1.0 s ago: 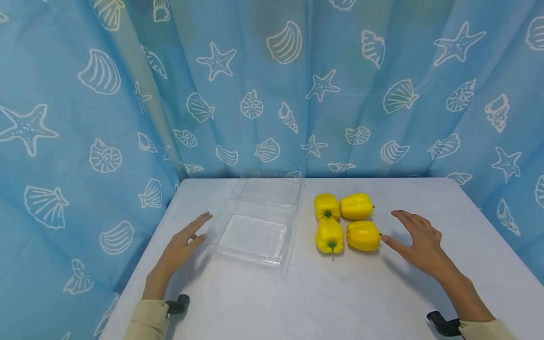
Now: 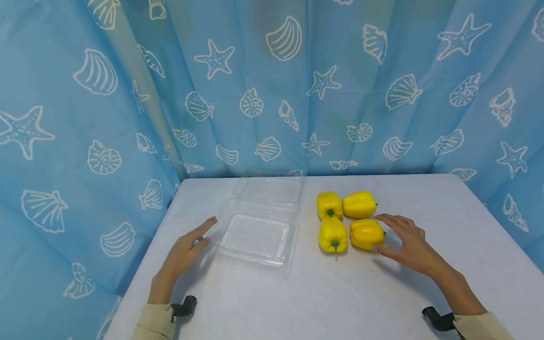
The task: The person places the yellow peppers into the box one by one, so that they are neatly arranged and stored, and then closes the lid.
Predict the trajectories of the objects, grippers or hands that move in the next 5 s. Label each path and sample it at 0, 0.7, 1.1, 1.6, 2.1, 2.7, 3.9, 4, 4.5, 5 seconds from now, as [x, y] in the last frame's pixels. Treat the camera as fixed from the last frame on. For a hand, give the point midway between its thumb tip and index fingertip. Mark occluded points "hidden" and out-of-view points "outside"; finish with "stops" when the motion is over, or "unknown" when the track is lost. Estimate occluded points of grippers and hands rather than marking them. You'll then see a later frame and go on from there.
yellow bell pepper: [366, 234] [369, 236] [368, 238] [367, 233] [365, 226] [361, 223] [346, 220] [345, 219] [336, 217] [329, 216]
right hand: [374, 229] [375, 232] [374, 234] [373, 229] [371, 222] [368, 220] [355, 217] [353, 216] [344, 214] [337, 213]

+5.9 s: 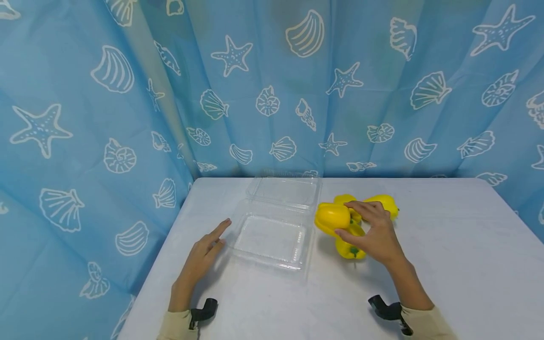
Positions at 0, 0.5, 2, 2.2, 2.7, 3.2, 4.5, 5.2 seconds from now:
yellow bell pepper: [332, 219] [324, 217] [299, 213] [297, 214] [290, 213] [280, 212] [263, 210] [256, 211]
right hand: [342, 216] [333, 214] [308, 211] [306, 212] [298, 211] [289, 210] [271, 207] [264, 208]

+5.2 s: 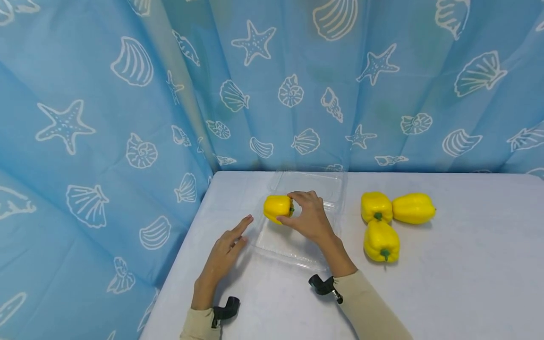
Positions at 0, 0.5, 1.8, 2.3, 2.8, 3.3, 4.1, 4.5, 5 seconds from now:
right hand: [286, 206] [284, 210] [298, 208] [320, 206] [346, 210] [368, 216] [386, 228] [387, 233] [387, 236]

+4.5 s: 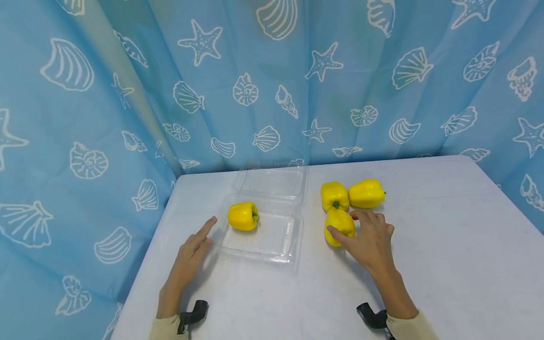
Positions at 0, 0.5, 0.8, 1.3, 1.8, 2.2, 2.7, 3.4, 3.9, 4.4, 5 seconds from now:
yellow bell pepper: [339, 228] [340, 228] [341, 223] [338, 221] [328, 211] [323, 208] [316, 207] [305, 206] [301, 205] [297, 206] [290, 204]
right hand: [342, 219] [342, 222] [345, 217] [342, 216] [333, 206] [329, 205] [322, 203] [311, 204] [308, 204] [304, 203] [298, 202]

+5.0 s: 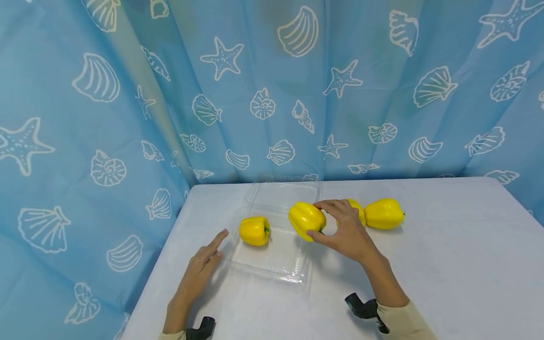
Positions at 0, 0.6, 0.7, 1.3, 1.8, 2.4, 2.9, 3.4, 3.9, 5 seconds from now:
yellow bell pepper: [307, 221] [300, 222] [299, 222] [293, 226] [289, 230] [286, 231] [286, 232] [286, 235] stops
right hand: [313, 218] [306, 219] [306, 219] [298, 222] [295, 225] [291, 227] [291, 229] [290, 230] [292, 228] [326, 217]

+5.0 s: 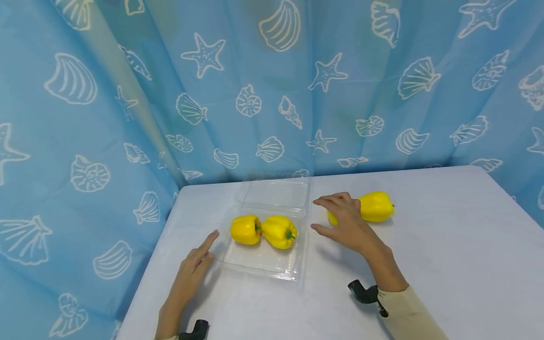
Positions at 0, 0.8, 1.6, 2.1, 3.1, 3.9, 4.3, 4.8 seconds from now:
right hand: [315, 213] [340, 205] [360, 204] [373, 202] [378, 204] [384, 201] [380, 201] [379, 200]

